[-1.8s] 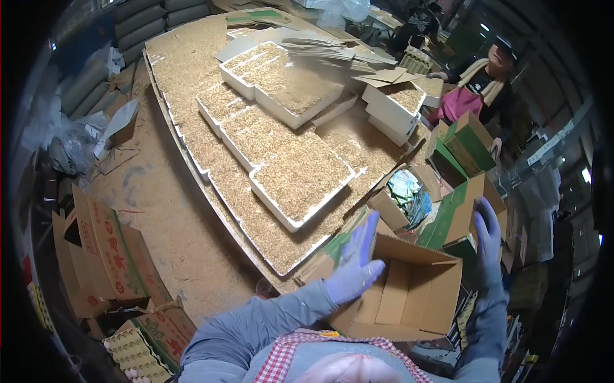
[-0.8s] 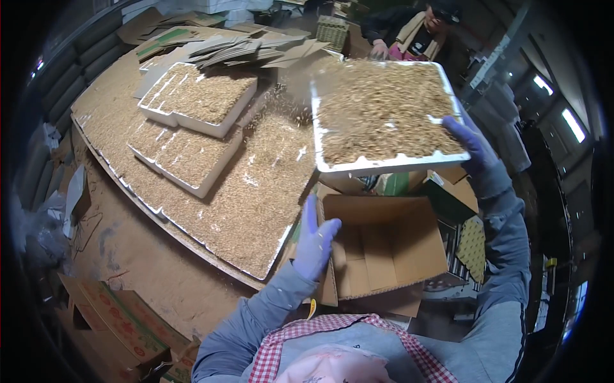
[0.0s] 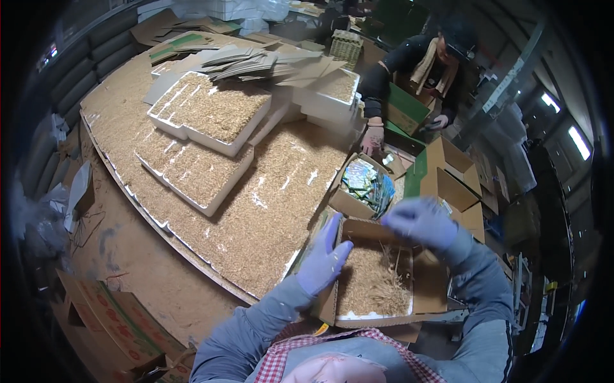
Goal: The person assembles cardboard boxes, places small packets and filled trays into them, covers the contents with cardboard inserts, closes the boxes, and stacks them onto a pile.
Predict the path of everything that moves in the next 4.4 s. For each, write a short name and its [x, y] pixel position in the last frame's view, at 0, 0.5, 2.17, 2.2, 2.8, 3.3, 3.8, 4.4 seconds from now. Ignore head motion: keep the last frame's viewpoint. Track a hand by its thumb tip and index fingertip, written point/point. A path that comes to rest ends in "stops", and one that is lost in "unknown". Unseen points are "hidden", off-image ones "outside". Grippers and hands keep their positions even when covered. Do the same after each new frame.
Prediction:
green and brown cardboard box: [382, 273] [382, 285] [427, 230] [442, 224] [439, 196] [470, 204] stops
green and brown cardboard box: [312, 263] [312, 263] [312, 263] [312, 263] [312, 263] [312, 263] [312, 263] [438, 268]
cardboard insert sheet: hidden hidden [426, 236] [437, 233] [451, 195] [470, 199] stops
small blue-green printed packet: hidden [362, 176] [433, 253] [446, 250] [446, 202] hidden hidden hidden
left hand: [348, 244]/[337, 217] [294, 141]/[285, 121] [352, 234]/[364, 234] [379, 221]/[386, 222] [406, 196]/[404, 189] [465, 221]/[477, 206] [313, 256]/[300, 228] [432, 320]/[442, 265]
right hand: [388, 219]/[390, 225] [372, 175]/[375, 176] [467, 276]/[464, 264] [483, 272]/[480, 259] [457, 243]/[456, 235] [543, 300]/[551, 288] [396, 346]/[403, 335] [434, 260]/[436, 222]

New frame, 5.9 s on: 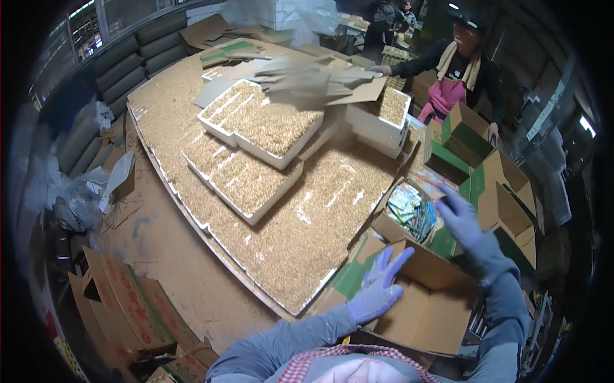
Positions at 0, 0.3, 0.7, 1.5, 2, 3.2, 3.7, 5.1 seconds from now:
green and brown cardboard box: [422, 299] [451, 290] [446, 289] [405, 306] [410, 300] [447, 312] [437, 312] [519, 219]
white foam tray of husks: [278, 126] [288, 124] [280, 131] [440, 318] [406, 312] [406, 312] hidden hidden
cardboard insert sheet: hidden hidden hidden hidden hidden [453, 228] [410, 285] hidden
left hand: [404, 291]/[401, 250] [392, 299]/[385, 273] [397, 300]/[395, 273] [381, 264]/[382, 247] [385, 279]/[376, 255] [400, 267]/[416, 267] [406, 291]/[432, 273] [450, 228]/[453, 216]
right hand: [435, 209]/[438, 188] [278, 138]/[293, 150] [295, 122]/[315, 122] [472, 291]/[455, 268] [408, 275]/[409, 267] [485, 214]/[481, 205] [387, 312]/[390, 294] [512, 264]/[512, 260]

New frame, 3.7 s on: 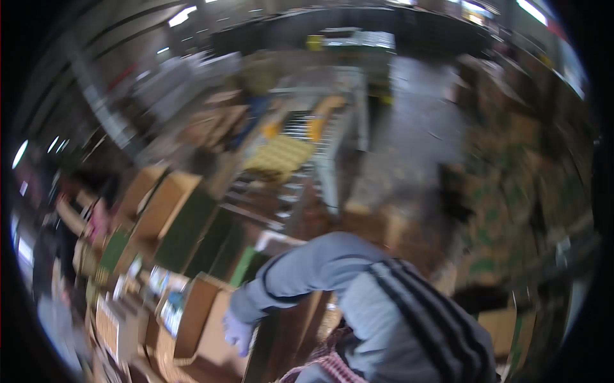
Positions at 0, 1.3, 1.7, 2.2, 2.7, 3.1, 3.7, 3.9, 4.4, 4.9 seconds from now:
green and brown cardboard box: [225, 330] [139, 231] stops
green and brown cardboard box: outside outside outside outside [253, 343] [211, 323] [206, 367] [220, 366] [229, 355] [221, 359]
white foam tray of husks: [108, 330] [108, 330] [108, 330] [108, 330] [108, 330] [108, 330] [106, 310] [115, 334] [155, 359] [231, 363]
left hand: [197, 382]/[177, 366] [179, 278]/[169, 274] [175, 337]/[160, 342] [193, 365]/[186, 361] [166, 349]/[160, 353] [196, 375]/[193, 367] [218, 362]/[201, 361] [229, 368]/[208, 372] [191, 371]/[190, 360] [208, 371]/[195, 369]
right hand: [244, 361]/[234, 351] [217, 175]/[215, 174] [261, 349]/[242, 355] unknown

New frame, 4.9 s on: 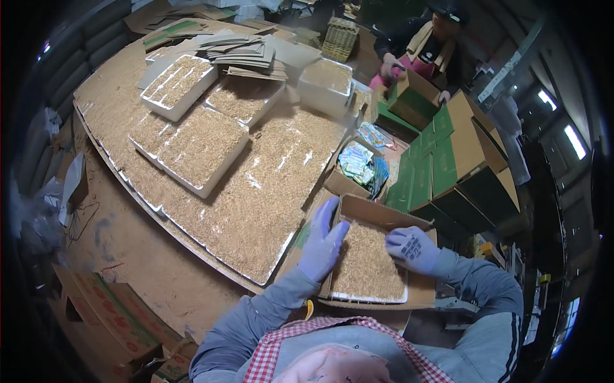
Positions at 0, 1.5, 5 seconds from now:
green and brown cardboard box: [376, 254] [503, 160] [503, 160]
green and brown cardboard box: [302, 239] hidden [362, 255]
white foam tray of husks: [369, 263] [398, 279] hidden
left hand: [345, 226]/[332, 200] [340, 258]/[356, 255] [341, 216]/[340, 192]
right hand: [395, 256]/[389, 250] [476, 221]/[476, 207] [406, 291]/[406, 282]

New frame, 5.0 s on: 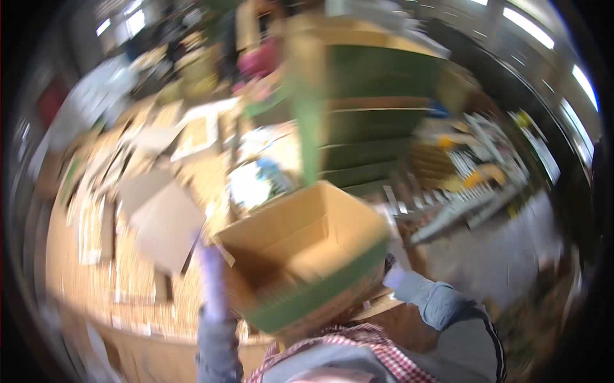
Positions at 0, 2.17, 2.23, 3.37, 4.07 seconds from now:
green and brown cardboard box: [302, 259] [297, 262] [306, 257] [315, 270] [303, 269]
white foam tray of husks: [197, 134] [306, 267] [316, 261] [315, 274] hidden
cardboard insert sheet: [168, 228] [168, 228] [168, 228] [180, 252] [293, 284]
small blue-green printed packet: hidden hidden hidden [248, 175] [305, 272]
left hand: [223, 265]/[218, 242] [244, 264]/[233, 253] [240, 267]/[229, 256] [180, 275]/[159, 274] [226, 293]/[218, 272]
right hand: [371, 254]/[366, 245] [282, 259]/[265, 247] [279, 255]/[267, 247] [251, 183]/[248, 178] [324, 262]/[311, 246]

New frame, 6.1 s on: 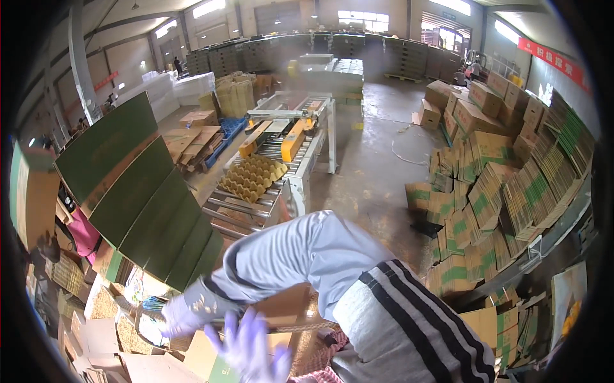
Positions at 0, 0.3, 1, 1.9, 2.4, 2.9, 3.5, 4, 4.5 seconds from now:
green and brown cardboard box: [254, 335] [238, 311] [236, 332] [227, 365] [229, 343] [217, 351] [218, 349] [218, 349] [227, 340]
white foam tray of husks: hidden hidden hidden outside outside [182, 366] [220, 354] stops
cardboard insert sheet: hidden hidden hidden outside outside outside outside [137, 381] [230, 348]
small blue-green printed packet: hidden hidden hidden hidden hidden hidden hidden [129, 291] [253, 342]
left hand: [260, 350]/[242, 327] [257, 339]/[237, 329] [199, 378]/[187, 362] [230, 377]/outside [232, 374]/outside outside outside outside outside/[191, 375]
right hand: [187, 340]/[184, 328] [187, 278]/[178, 273] [219, 305]/[214, 287] outside [130, 379]/[110, 360] [174, 323]/[159, 294] [160, 326]/[155, 321] [132, 288]/[127, 284] [246, 333]/[230, 342]

